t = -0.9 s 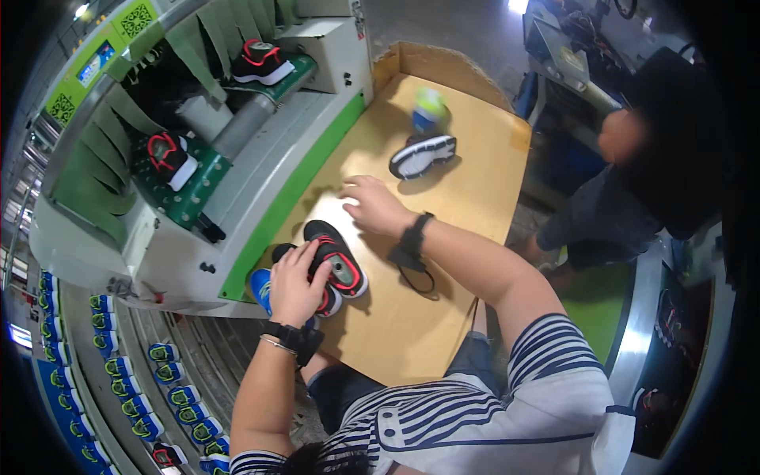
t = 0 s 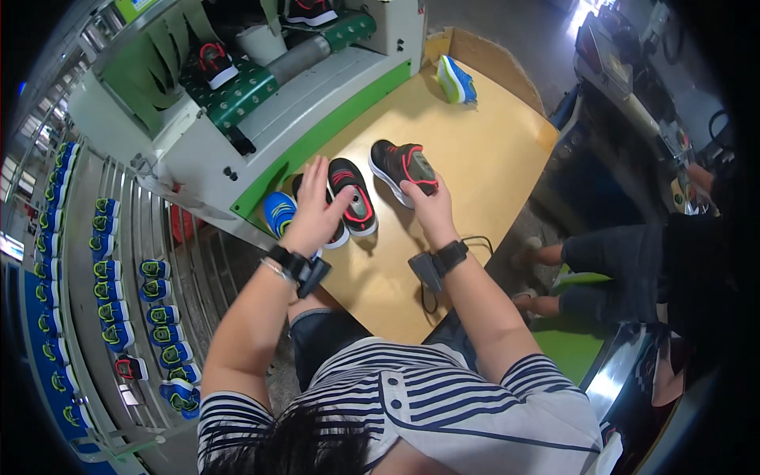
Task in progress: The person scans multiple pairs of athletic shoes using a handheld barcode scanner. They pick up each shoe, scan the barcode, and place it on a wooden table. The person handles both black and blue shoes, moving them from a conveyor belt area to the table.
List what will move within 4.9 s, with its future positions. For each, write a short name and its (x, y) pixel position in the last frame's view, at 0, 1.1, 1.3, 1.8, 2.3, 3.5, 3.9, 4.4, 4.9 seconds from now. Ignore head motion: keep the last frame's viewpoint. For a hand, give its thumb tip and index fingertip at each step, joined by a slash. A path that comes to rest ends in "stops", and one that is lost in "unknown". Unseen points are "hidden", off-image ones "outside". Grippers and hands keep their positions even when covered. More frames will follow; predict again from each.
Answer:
black sneaker with red trim: (401, 171) (376, 146) (349, 31) (328, 18) hidden hidden hidden hidden hidden
black sneaker with red trim: (353, 197) (206, 75) (206, 75) (206, 75) (206, 75) (206, 75) (206, 75) hidden hidden
blue sneaker with lime trim: (456, 81) (456, 81) (456, 81) (458, 80) (364, 194) (352, 192) stops
blue sneaker with lime trim: (283, 217) (283, 217) (283, 217) (283, 217) (283, 217) (284, 195) (287, 190) (274, 168) (223, 66)
left hand: (347, 188)/(324, 163) (297, 157)/(300, 140) (343, 224)/(336, 202) (344, 225)/(340, 208) (344, 215)/(335, 183) (314, 229)/(271, 194) (314, 220)/(271, 182) (305, 200)/(260, 161) (251, 61)/(201, 63)
right hand: (400, 186)/(416, 164) (381, 147)/(396, 126) (349, 35)/(368, 13) (449, 94)/(470, 79) (378, 233)/(371, 197) (351, 225)/(373, 190) stops

